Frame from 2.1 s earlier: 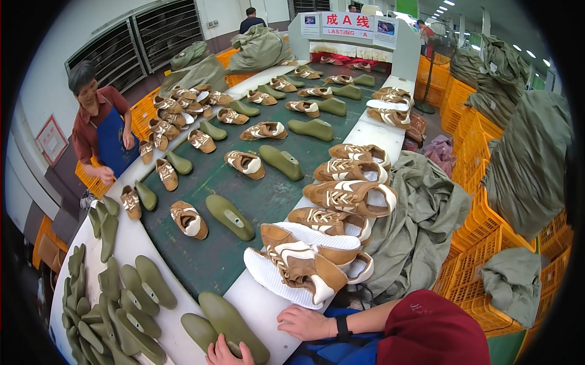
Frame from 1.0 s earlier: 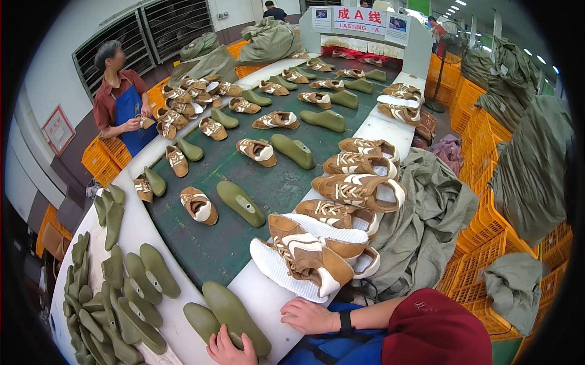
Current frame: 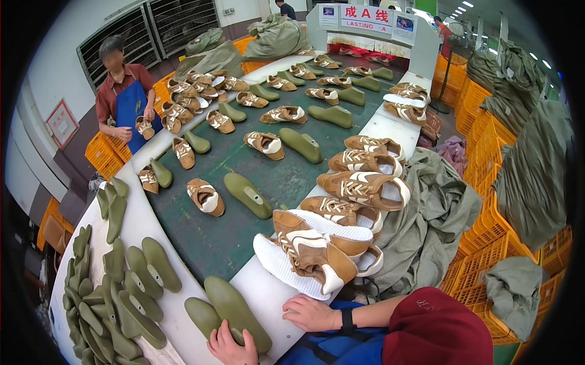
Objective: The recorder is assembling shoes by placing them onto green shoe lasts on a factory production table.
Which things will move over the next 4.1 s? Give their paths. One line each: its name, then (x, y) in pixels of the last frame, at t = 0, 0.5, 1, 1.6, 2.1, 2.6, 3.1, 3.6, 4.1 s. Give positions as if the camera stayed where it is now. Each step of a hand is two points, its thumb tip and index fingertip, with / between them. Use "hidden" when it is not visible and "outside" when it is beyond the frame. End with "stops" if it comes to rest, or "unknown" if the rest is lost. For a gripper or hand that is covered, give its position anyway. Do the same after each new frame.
green shoe last: (237, 313) (237, 312) (236, 306) (202, 242) (214, 232) (221, 224) stops
brown and white sneaker upper: (314, 253) (314, 253) (314, 253) (314, 253) (314, 253) (309, 243) (310, 247) (171, 238) (167, 250)
green shoe last: (204, 318) (203, 316) (209, 318) (219, 331) stops
left hand: (245, 331)/(225, 322) (245, 331)/(226, 322) (276, 346)/(252, 327) (221, 262)/(215, 252) (234, 258)/(229, 253) (325, 276)/(326, 252) (348, 281)/(366, 263) (149, 234)/(127, 209) (163, 260)/(158, 265)

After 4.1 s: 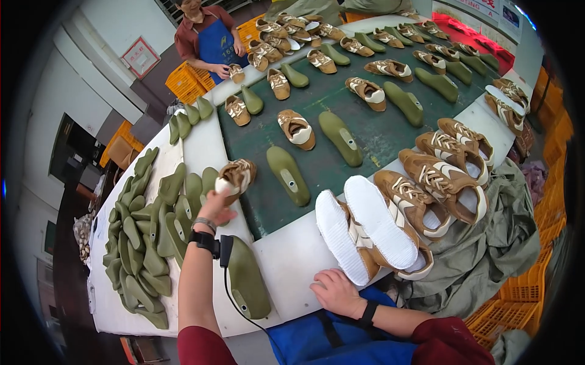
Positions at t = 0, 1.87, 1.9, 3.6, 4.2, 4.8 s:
brown and white sneaker upper: (235, 180) (246, 153) (252, 151) (259, 148) stops
green shoe last: (248, 278) (248, 278) (248, 278) (248, 278) (248, 278) (278, 258)
green shoe last: (209, 181) (209, 181) (209, 181) (213, 194) (228, 273) (259, 274)
green shoe last: (194, 193) (194, 193) (194, 193) (197, 190) (205, 266) (237, 269)
left hand: (227, 189)/(222, 191) (256, 167)/(248, 167) (258, 168)/(247, 165) (219, 199)/(202, 195) (235, 294)/(217, 287) (240, 284)/(217, 264)
right hand: (318, 292)/(316, 288) (325, 294)/(320, 289) (325, 294)/(319, 289) (326, 289)/(322, 285) (322, 288)/(317, 283) (270, 294)/(263, 269)

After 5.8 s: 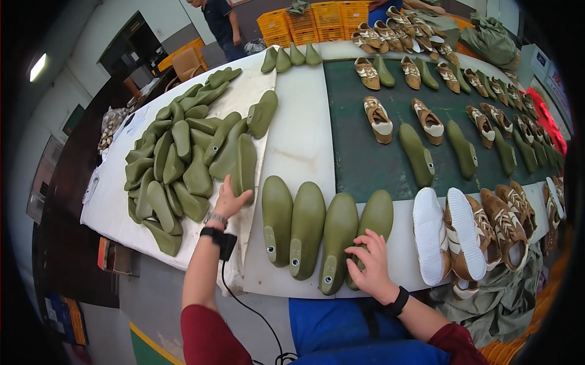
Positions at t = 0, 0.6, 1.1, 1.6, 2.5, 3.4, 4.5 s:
green shoe last: (374, 228) (378, 224) (378, 225) (376, 223) (378, 221) (377, 213) (375, 217)
green shoe last: (243, 168) (244, 216) (251, 218) (253, 228) stops
green shoe last: (228, 152) (228, 152) (228, 152) (228, 152) (283, 164) (312, 149) (312, 149)
green shoe last: (262, 114) (262, 114) (262, 114) (262, 114) (262, 114) (271, 131) (285, 148)
left hand: (246, 193)/(224, 170) (238, 260)/(233, 227) (250, 239)/(237, 215) (234, 186)/(224, 164) (274, 152)/(280, 166) (266, 146)/(259, 131) (212, 181)/(196, 163)

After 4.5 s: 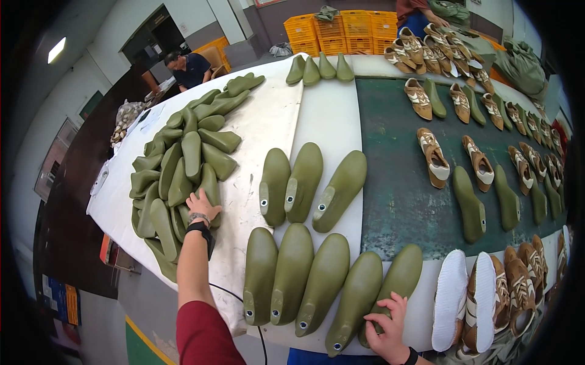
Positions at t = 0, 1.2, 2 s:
green shoe last: (209, 190) (251, 187) (251, 187)
green shoe last: (186, 217) (195, 221) (200, 173)
left hand: (218, 207)/(201, 185) (209, 224)/(182, 219) (187, 181)/(200, 181)

